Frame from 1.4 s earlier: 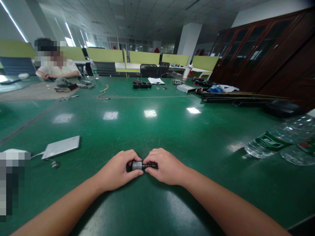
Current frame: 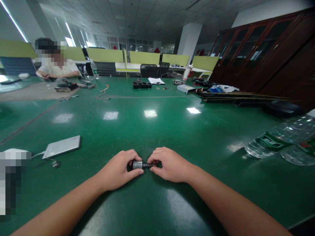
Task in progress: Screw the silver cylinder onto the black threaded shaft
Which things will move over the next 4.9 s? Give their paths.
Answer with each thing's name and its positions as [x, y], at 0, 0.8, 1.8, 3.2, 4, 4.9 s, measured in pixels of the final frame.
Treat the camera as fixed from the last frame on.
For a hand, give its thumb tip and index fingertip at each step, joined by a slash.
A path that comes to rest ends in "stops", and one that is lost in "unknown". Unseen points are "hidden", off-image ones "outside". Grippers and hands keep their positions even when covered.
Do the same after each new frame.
black threaded piece: [154, 165] [156, 164] [160, 161] [151, 164] [156, 164] [164, 160]
right hand: [152, 169]/[149, 167] [154, 169]/[151, 167] [156, 168]/[153, 166] [148, 169]/[146, 167] [152, 169]/[150, 167] [162, 165]/[159, 163]

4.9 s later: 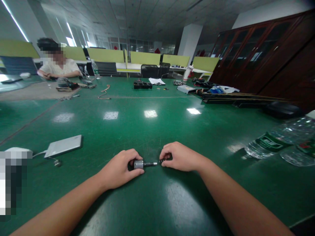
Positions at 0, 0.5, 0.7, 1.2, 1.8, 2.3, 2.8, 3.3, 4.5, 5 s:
black threaded piece: [165, 159] [152, 162] [153, 162] [153, 163] [155, 162] [157, 162] [165, 159] [159, 161] [153, 162] [156, 162]
right hand: [164, 164]/[161, 162] [147, 168]/[145, 164] [147, 165]/[144, 164] [149, 166]/[145, 164] [151, 166]/[148, 164] [153, 167]/[152, 165] [162, 165]/[160, 163] [155, 166]/[154, 164] [149, 166]/[146, 163] [152, 166]/[148, 164]

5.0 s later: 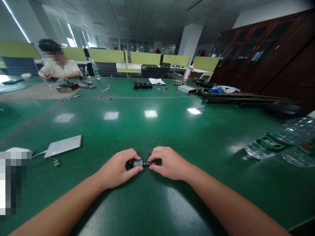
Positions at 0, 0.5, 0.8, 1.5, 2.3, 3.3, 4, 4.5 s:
black threaded piece: [155, 163] [157, 162] [159, 161] [162, 159] [152, 163] [153, 163] [162, 160] [161, 160]
right hand: [151, 167]/[147, 165] [152, 168]/[150, 165] [155, 167]/[153, 164] [159, 165]/[157, 163] [147, 168]/[145, 166] [150, 168]/[147, 166] [158, 165]/[156, 164] [157, 166]/[153, 164]

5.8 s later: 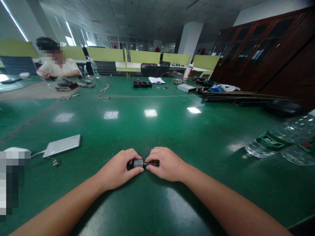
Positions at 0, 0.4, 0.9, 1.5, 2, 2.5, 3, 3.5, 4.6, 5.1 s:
black threaded piece: [152, 163] [152, 163] [154, 163] [163, 160] [151, 162] [150, 164] [151, 164] [153, 164] [163, 160] [155, 162]
right hand: [148, 167]/[144, 165] [148, 167]/[145, 165] [150, 167]/[148, 166] [160, 166]/[157, 164] [146, 168]/[143, 165] [145, 169]/[143, 166] [147, 169]/[144, 166] [149, 169]/[146, 166] [160, 166]/[157, 163] [151, 168]/[148, 164]

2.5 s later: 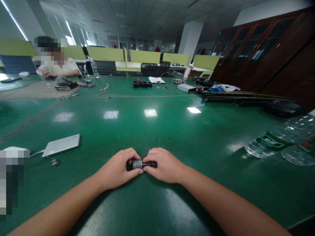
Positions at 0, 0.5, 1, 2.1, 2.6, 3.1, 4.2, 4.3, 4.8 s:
black threaded piece: [150, 164] [150, 164] [153, 164] [163, 160] [154, 162] [150, 164] [153, 163] [154, 163] [163, 159]
right hand: [144, 169]/[142, 166] [146, 169]/[143, 166] [149, 169]/[145, 166] [159, 166]/[157, 163] [150, 168]/[147, 164] [145, 168]/[143, 165] [149, 168]/[147, 166] [150, 168]/[147, 166] [160, 166]/[158, 164]

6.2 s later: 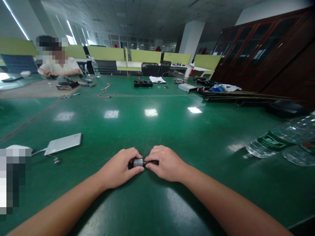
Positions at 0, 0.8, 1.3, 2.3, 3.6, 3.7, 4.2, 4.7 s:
black threaded piece: [152, 162] [155, 162] [160, 160] [152, 162] [154, 163] [154, 163] [158, 161] [162, 158]
right hand: [146, 166]/[143, 164] [151, 165]/[148, 164] [156, 165]/[153, 164] [146, 167]/[144, 164] [150, 166]/[147, 165] [150, 166]/[147, 165] [154, 166]/[152, 164] [158, 163]/[155, 162]

